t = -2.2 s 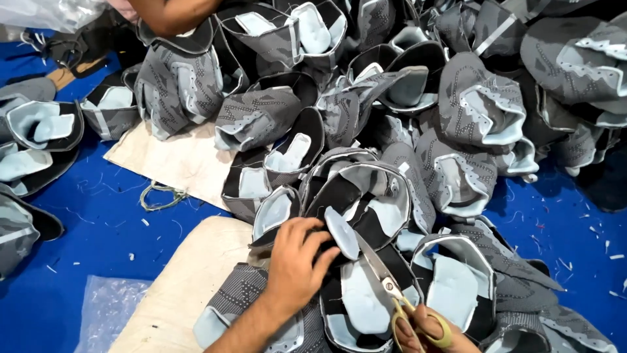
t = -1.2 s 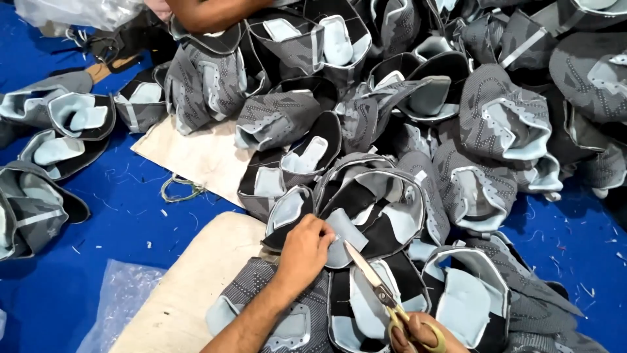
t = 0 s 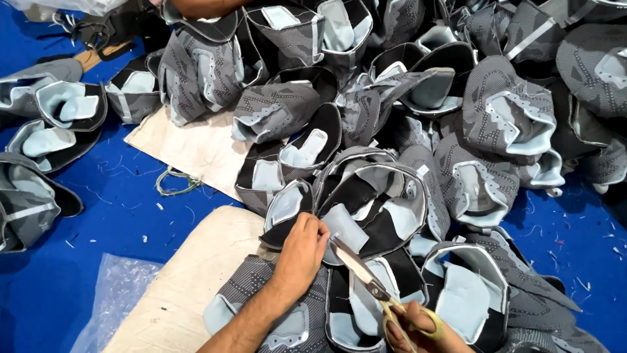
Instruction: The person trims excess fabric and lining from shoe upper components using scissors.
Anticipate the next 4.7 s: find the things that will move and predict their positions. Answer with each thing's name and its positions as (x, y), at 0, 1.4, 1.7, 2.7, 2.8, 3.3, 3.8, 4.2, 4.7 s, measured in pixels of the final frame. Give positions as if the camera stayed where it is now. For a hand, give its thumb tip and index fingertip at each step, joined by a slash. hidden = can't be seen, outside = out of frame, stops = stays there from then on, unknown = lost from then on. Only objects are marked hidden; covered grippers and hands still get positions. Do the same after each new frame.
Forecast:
scissors with yellow handles: (377, 290) (449, 281) (410, 275) (423, 281) (428, 278) (447, 271) (507, 271) (475, 259) (472, 257)
grey knit shoe upper: (372, 209) (352, 211) (352, 226) (362, 237) (365, 241) (408, 233) (471, 248) (417, 264) (311, 277)
left hand: (327, 236)/(322, 230) (310, 221)/(300, 208) (314, 229)/(303, 205) (349, 242)/(321, 200) (347, 245)/(323, 210) (387, 278)/(393, 259) (329, 260)/(321, 228) (374, 261)/(374, 235) (238, 242)/(223, 196)
right hand: (412, 299)/(399, 335) (495, 332)/(444, 328) (449, 302)/(416, 322) (438, 319)/(416, 322) (456, 300)/(428, 304) (418, 298)/(420, 273) (471, 275)/(461, 251) (436, 284)/(434, 261) (443, 280)/(444, 287)

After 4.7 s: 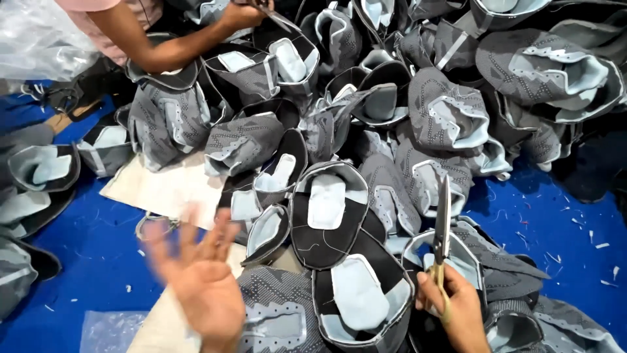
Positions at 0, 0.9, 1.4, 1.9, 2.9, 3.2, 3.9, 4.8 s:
scissors with yellow handles: (440, 253) (407, 278) hidden hidden (376, 274) (368, 278) (354, 284) (418, 302)
grey knit shoe upper: (275, 290) outside stops
grey knit shoe upper: (328, 214) (295, 173) (309, 186) (300, 190) (358, 210) (331, 175) (309, 170) (341, 226)
left hand: (200, 269)/(185, 231) (259, 192)/(254, 184) (270, 195)/(271, 186) (266, 203)/(275, 193) (339, 257)/(334, 228) (319, 212)/(316, 197) (299, 228)/(285, 211) (291, 251)/(294, 219)
right hand: (417, 279)/(420, 286) (394, 322)/(397, 322) unknown

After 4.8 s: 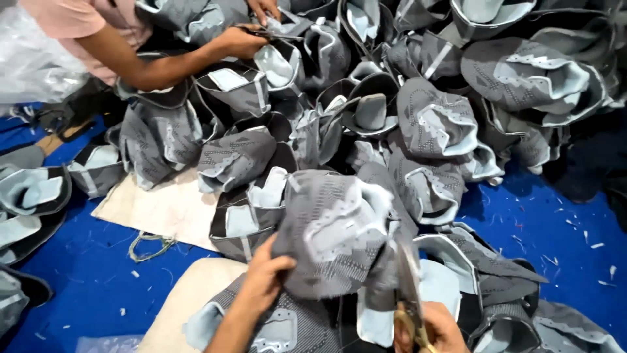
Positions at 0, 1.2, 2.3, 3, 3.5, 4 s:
scissors with yellow handles: (411, 309) (370, 294) (363, 289) (362, 287) (363, 280) (381, 260)
grey knit shoe upper: (335, 233) (339, 228) (349, 226) (348, 225) (340, 229) (321, 224)
left hand: (285, 259)/(288, 226) (316, 244)/(310, 241) (319, 228)/(315, 227) (317, 228)/(313, 227) (273, 218)/(271, 217) (294, 232)/(285, 225)
right hand: (431, 345)/(404, 321) (401, 307)/(373, 314) (390, 307)/(382, 333) (387, 299)/(377, 329) (395, 297)/(375, 321) (405, 291)/(384, 299)

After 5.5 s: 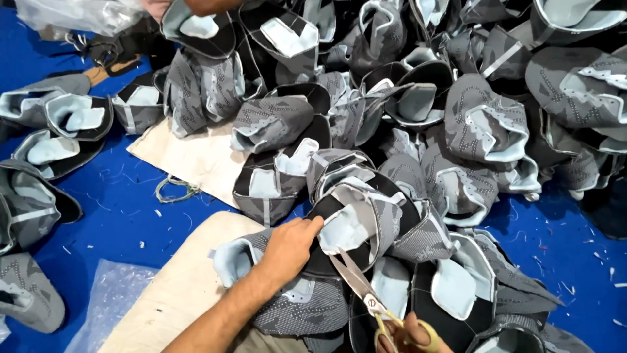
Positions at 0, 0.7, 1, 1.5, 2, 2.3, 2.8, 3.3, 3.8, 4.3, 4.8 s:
scissors with yellow handles: (372, 303) (369, 300) (364, 293) (363, 293) (370, 298) (369, 299) (369, 299) (374, 295) (384, 277) stops
left hand: (309, 237)/(316, 227) (315, 251)/(322, 239) (312, 247)/(319, 241) (313, 240)/(322, 230) (318, 229)/(318, 226) (345, 239)/(337, 234) (358, 242)/(348, 221) (354, 227)/(349, 220) (349, 220)/(344, 219) (350, 223)/(345, 220) (346, 219)/(342, 218)
right hand: (407, 312)/(383, 331) (406, 305)/(391, 343) (405, 299)/(387, 338) (400, 298)/(382, 335) (399, 308)/(389, 339) (400, 315)/(391, 343) (401, 315)/(390, 343) (403, 309)/(395, 338) (415, 304)/(393, 324) (414, 298)/(395, 316) (418, 295)/(396, 319)

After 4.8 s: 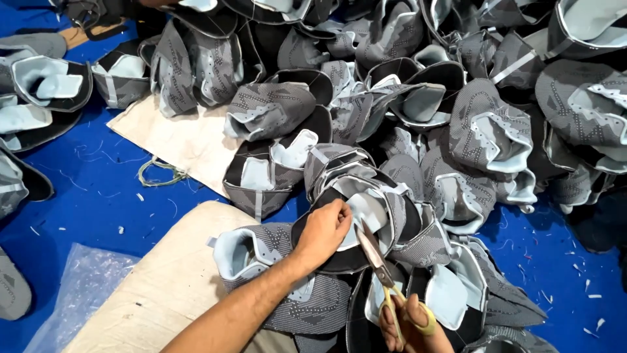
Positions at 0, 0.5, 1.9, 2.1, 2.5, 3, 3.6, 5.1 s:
scissors with yellow handles: (383, 276) (391, 275) (387, 269) (404, 274) (417, 281) (397, 291) (386, 331) (377, 314)
left hand: (349, 216)/(345, 214) (310, 193)/(300, 179) (364, 217)/(358, 213) (342, 199)/(340, 198) (340, 229)/(341, 207) (327, 269)/(322, 251) (326, 271)/(327, 257) (329, 269)/(323, 259)
right hand: (415, 299)/(389, 321) (425, 302)/(399, 319) (418, 289)/(393, 313) (434, 314)/(417, 323) (448, 324)/(410, 324) (426, 326)/(400, 339) (429, 343)/outside (426, 337)/outside

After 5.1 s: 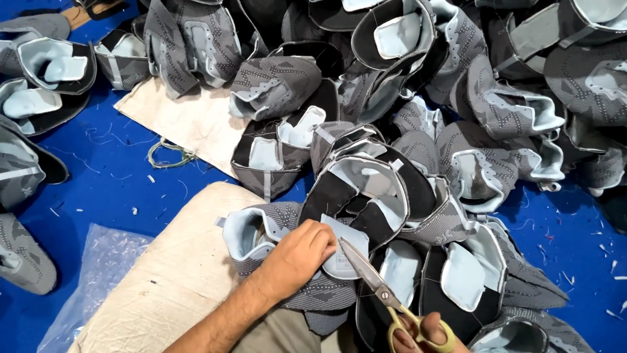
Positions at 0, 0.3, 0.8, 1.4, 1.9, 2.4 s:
scissors with yellow handles: (385, 295) (390, 298) (390, 295) (404, 301) (396, 307) (397, 303)
left hand: (335, 251)/(329, 241) (333, 244)/(332, 232) (347, 250)/(345, 246) (340, 253)/(349, 244) stops
right hand: (435, 316)/(409, 344) (437, 321)/(410, 343) (438, 314)/(414, 343) (442, 319)/(407, 339) (448, 327)/outside (440, 323)/(418, 349)

